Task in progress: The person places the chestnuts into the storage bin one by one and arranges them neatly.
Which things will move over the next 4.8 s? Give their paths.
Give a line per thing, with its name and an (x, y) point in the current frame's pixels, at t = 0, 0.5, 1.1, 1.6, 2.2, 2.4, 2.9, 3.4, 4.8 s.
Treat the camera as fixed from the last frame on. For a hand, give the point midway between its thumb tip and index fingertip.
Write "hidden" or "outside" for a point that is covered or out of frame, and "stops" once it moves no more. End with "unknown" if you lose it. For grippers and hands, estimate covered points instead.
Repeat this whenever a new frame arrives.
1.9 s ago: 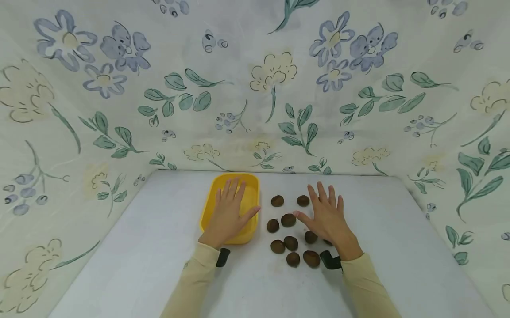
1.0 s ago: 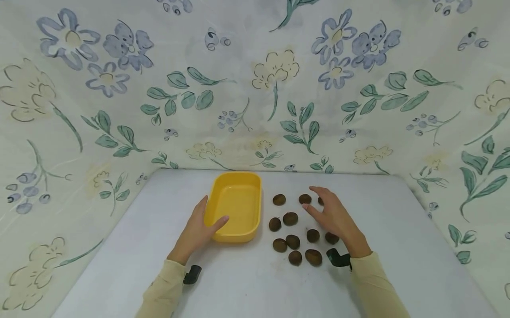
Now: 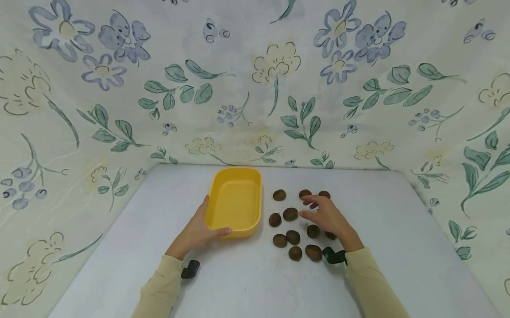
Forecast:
brown chestnut: (290, 214) (290, 214) (290, 214) (290, 214) (290, 214) (291, 211) (290, 205) (284, 202) (242, 207)
right hand: (287, 205) (285, 210) (281, 211) (277, 212) (278, 213) (277, 211) (277, 205) (272, 202) (232, 207)

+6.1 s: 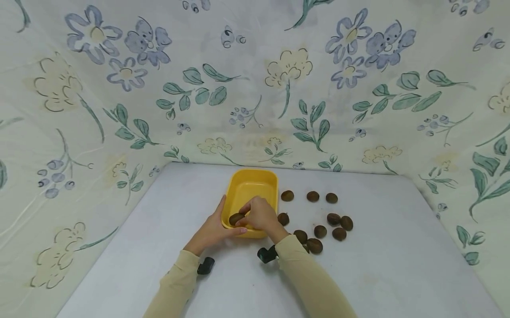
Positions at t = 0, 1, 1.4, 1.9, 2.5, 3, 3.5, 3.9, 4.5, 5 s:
right hand: (225, 217) (227, 221) (225, 217) (247, 201) (305, 196) (328, 199) (330, 212) (331, 221) (331, 223) (332, 214)

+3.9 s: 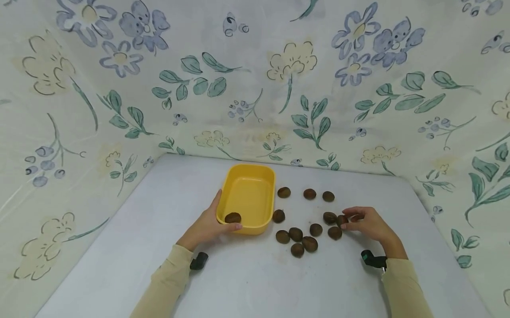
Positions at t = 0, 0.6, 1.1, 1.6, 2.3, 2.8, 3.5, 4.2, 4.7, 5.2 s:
brown chestnut: (343, 221) (343, 221) (343, 213) (334, 205) (308, 201) (283, 204) (263, 208) (256, 212) (252, 219) (250, 222)
right hand: (327, 219) (327, 221) (328, 213) (321, 206) (296, 202) (271, 204) (251, 208) (243, 212) (239, 218) (239, 220)

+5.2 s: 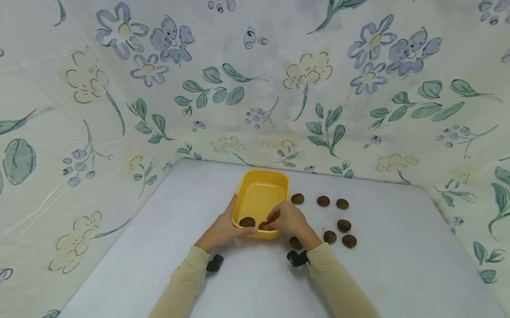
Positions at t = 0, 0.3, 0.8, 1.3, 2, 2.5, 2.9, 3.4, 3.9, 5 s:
brown chestnut: (343, 225) (343, 225) (343, 225) (343, 225) (343, 225) (344, 225) (344, 224) (342, 220) (334, 208) (296, 197)
right hand: (253, 224) (254, 222) (266, 205) (302, 199) (326, 209) (329, 220) (329, 223) (327, 221) (320, 208) (282, 198)

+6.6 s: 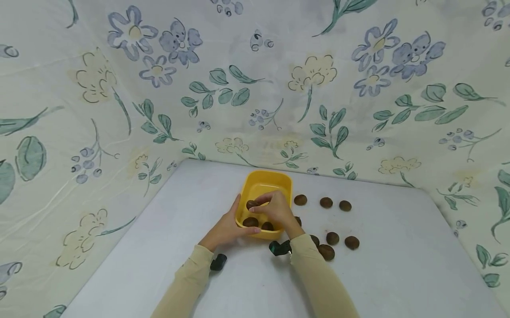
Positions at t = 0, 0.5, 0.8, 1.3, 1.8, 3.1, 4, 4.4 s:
brown chestnut: (252, 205) (249, 210) (248, 212) stops
right hand: (239, 205) (236, 209) (237, 212) (235, 213) (244, 199) (284, 211) (280, 221) (284, 213)

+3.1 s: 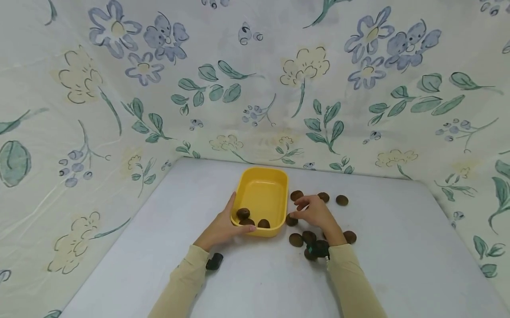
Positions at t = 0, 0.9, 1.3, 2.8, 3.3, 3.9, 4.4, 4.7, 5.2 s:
brown chestnut: (292, 220) (291, 218) (294, 211) (270, 207) (267, 209) (265, 211) (257, 217) stops
right hand: (280, 208) (276, 218) (280, 211) (258, 206) (254, 209) (253, 210) (254, 211) (254, 211) (277, 190)

